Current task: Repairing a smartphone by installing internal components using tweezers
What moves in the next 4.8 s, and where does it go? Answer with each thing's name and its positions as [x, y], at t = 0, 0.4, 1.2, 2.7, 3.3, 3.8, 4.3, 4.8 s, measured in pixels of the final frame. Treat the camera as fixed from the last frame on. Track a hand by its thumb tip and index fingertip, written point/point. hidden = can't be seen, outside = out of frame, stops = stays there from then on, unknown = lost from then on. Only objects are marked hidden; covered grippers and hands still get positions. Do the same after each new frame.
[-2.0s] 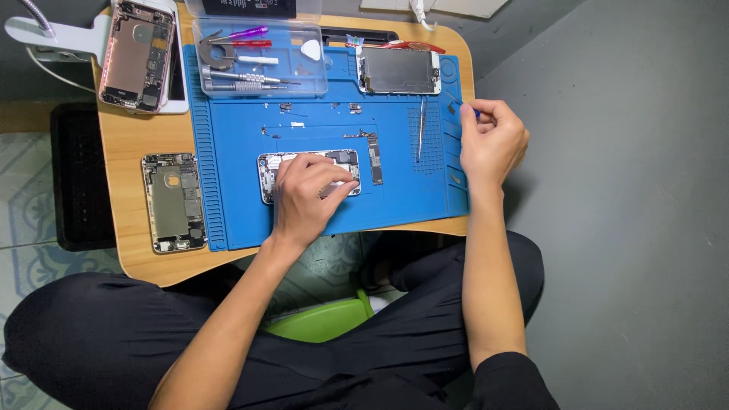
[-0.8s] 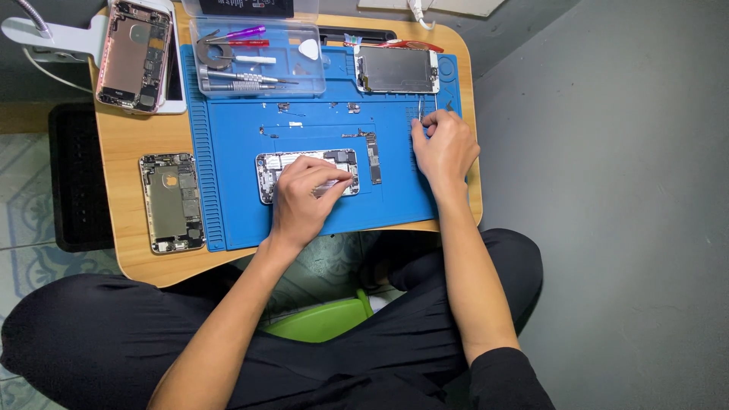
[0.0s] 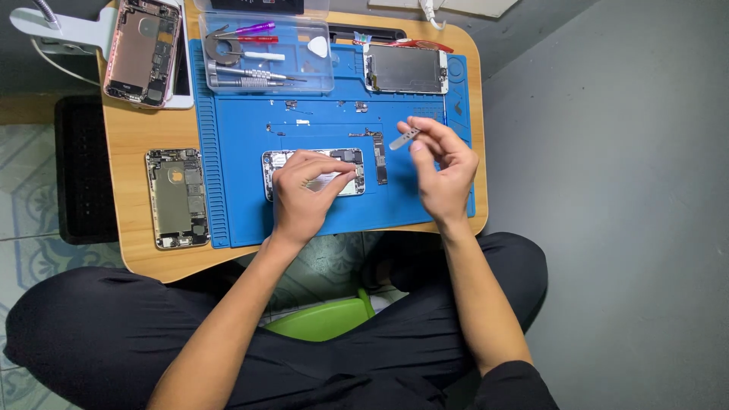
curved metal tweezers: [407, 137] [405, 139] [407, 150] [398, 152] [424, 140] [432, 131] stops
left hand: [352, 170]/[353, 167] [348, 167]/[347, 163] [350, 171]/[352, 167] [348, 171]/[351, 170] [341, 170]/[339, 163] [336, 173]/[332, 162] stops
right hand: [413, 140]/[409, 119] [396, 136]/[390, 134] [389, 147]/[383, 157] [382, 148]/[374, 159] [408, 132]/[398, 145] [426, 124]/[416, 133] [421, 127]/[413, 135] [420, 127]/[413, 137]

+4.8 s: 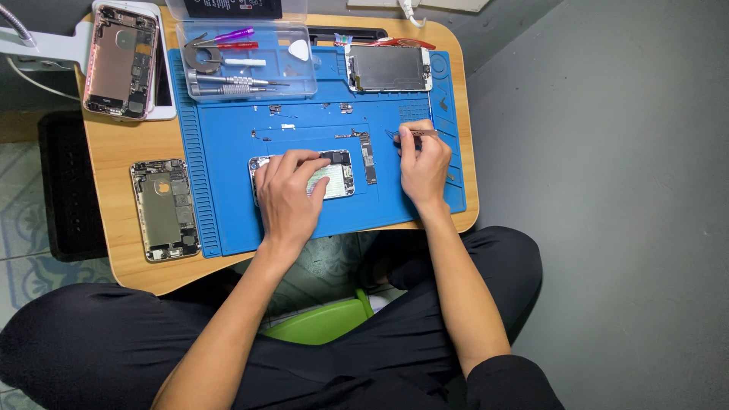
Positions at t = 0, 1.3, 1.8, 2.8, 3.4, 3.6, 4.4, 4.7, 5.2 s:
curved metal tweezers: [415, 132] [420, 129] [411, 141] [367, 178] [371, 179] [351, 177] [420, 129] [407, 125] [398, 138]
black phone speaker module: [333, 157] [333, 160] [332, 163] [333, 170] [333, 167] [332, 173] [403, 114] [394, 118] [388, 119]
left hand: [324, 177]/[324, 166] [324, 181]/[325, 156] [320, 170]/[323, 162] [317, 167]/[313, 152] [327, 162]/[324, 151] [319, 160]/[316, 149] [334, 175]/[335, 162] [334, 177]/[335, 166] [335, 180]/[337, 168]
right hand: [407, 126]/[400, 136] [414, 122]/[407, 130] [400, 131]/[393, 135] [340, 181]/[347, 175] [344, 173]/[357, 170] [341, 186]/[337, 193] [410, 115]/[408, 126] [397, 120]/[395, 132] [389, 132]/[390, 136]

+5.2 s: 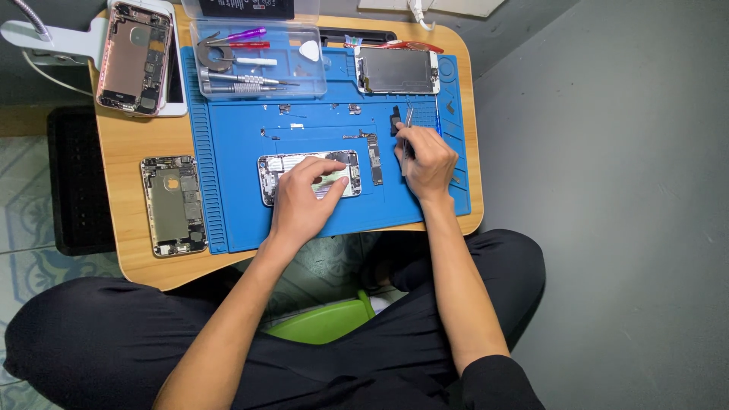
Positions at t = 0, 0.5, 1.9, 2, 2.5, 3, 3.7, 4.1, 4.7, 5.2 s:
curved metal tweezers: [406, 140] [408, 136] [412, 130] [412, 130] [433, 123] [433, 152] [425, 160] stops
left hand: [342, 180]/[345, 168] [342, 179]/[346, 166] [346, 185]/[348, 173] [346, 185]/[349, 173] [346, 182]/[349, 172] [349, 204]/[342, 167] [348, 198]/[344, 168] [349, 197]/[345, 172] [346, 198]/[344, 169] [340, 199]/[341, 174]
right hand: [397, 134]/[398, 138] [403, 131]/[399, 134] [396, 133]/[400, 127] [396, 132]/[400, 126] [402, 133]/[421, 111] [427, 152]/[421, 152] [421, 165]/[420, 161] [424, 169]/[425, 167] [438, 118]/[443, 118] [436, 119]/[439, 121]

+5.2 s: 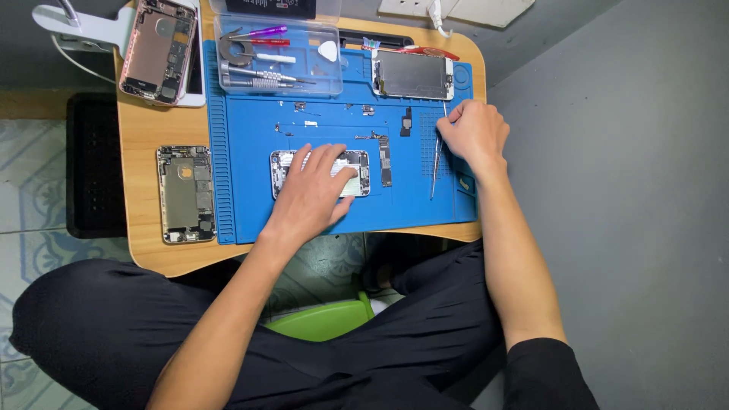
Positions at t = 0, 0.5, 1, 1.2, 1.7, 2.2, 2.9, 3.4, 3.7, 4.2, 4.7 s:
blue-handled screwdriver: [445, 115] [481, 117] [389, 141] [378, 147] [377, 146] [373, 147] [370, 148] [365, 152] stops
left hand: [349, 197]/[351, 172] [334, 196]/[338, 185] [341, 201]/[350, 168] [339, 201]/[347, 168] stops
right hand: [449, 124]/[451, 126] [465, 110]/[462, 104] [378, 131]/[368, 140] [368, 139]/[363, 147] [367, 140]/[364, 148] [366, 140]/[362, 147] [361, 144]/[358, 145] [358, 151]/[355, 143] [359, 146]/[349, 135] [365, 141]/[357, 129] [358, 145]/[354, 138]

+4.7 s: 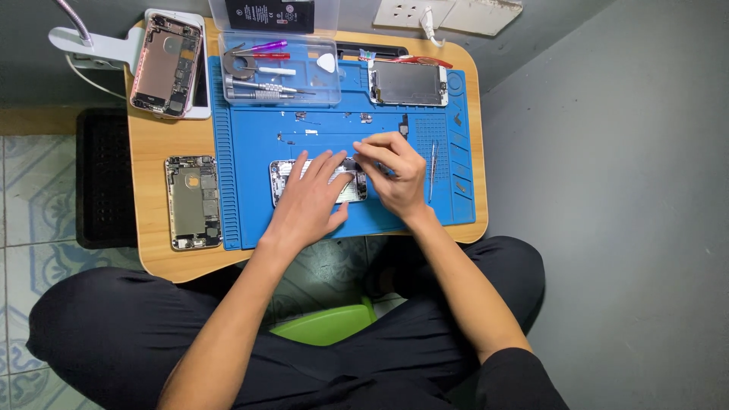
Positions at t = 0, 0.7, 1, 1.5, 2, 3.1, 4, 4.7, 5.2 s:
blue-handled screwdriver: [359, 157] [360, 156] [359, 155] [362, 155] [359, 156] [361, 153] [378, 151] [381, 151] [473, 128]
left hand: [342, 205]/[348, 179] [342, 204]/[348, 179] [342, 202]/[347, 179] [344, 203]/[348, 178] [345, 202]/[346, 179] [345, 204]/[348, 180] [353, 178]/[352, 172] [346, 173]/[348, 172] [344, 172]/[349, 170]
right hand: [357, 151]/[353, 144] [361, 151]/[353, 140] [360, 153]/[354, 140] [364, 148]/[359, 133] [361, 153]/[352, 142] [364, 152]/[356, 135] [382, 146]/[388, 128] [391, 140]/[399, 130] [471, 127]/[473, 125]

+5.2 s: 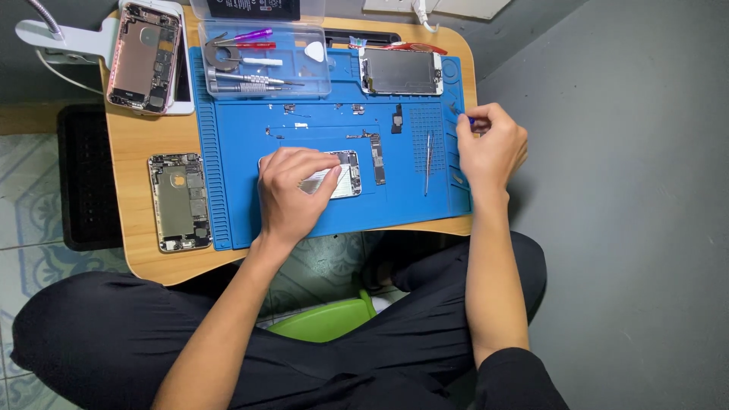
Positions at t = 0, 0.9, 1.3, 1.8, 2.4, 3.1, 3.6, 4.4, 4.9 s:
curved metal tweezers: [428, 163] [428, 163] [424, 161] [426, 124] [434, 141] [434, 149] [409, 147] [397, 159] [395, 160]
blue-handled screwdriver: [468, 118] [439, 126] stops
left hand: [335, 168]/[340, 165] [340, 172]/[342, 174] [341, 171]/[341, 175] [341, 169]/[340, 174] [339, 169]/[341, 172] [339, 169]/[341, 172] [345, 175]/[348, 177] stops
right hand: [467, 116]/[469, 114] [436, 141]/[437, 141] [425, 152]/[429, 160] [424, 129]/[410, 117] [431, 152]/[436, 125] [423, 151]/[421, 144] [393, 144]/[384, 157] [376, 159]/[369, 171] [373, 160]/[366, 173]

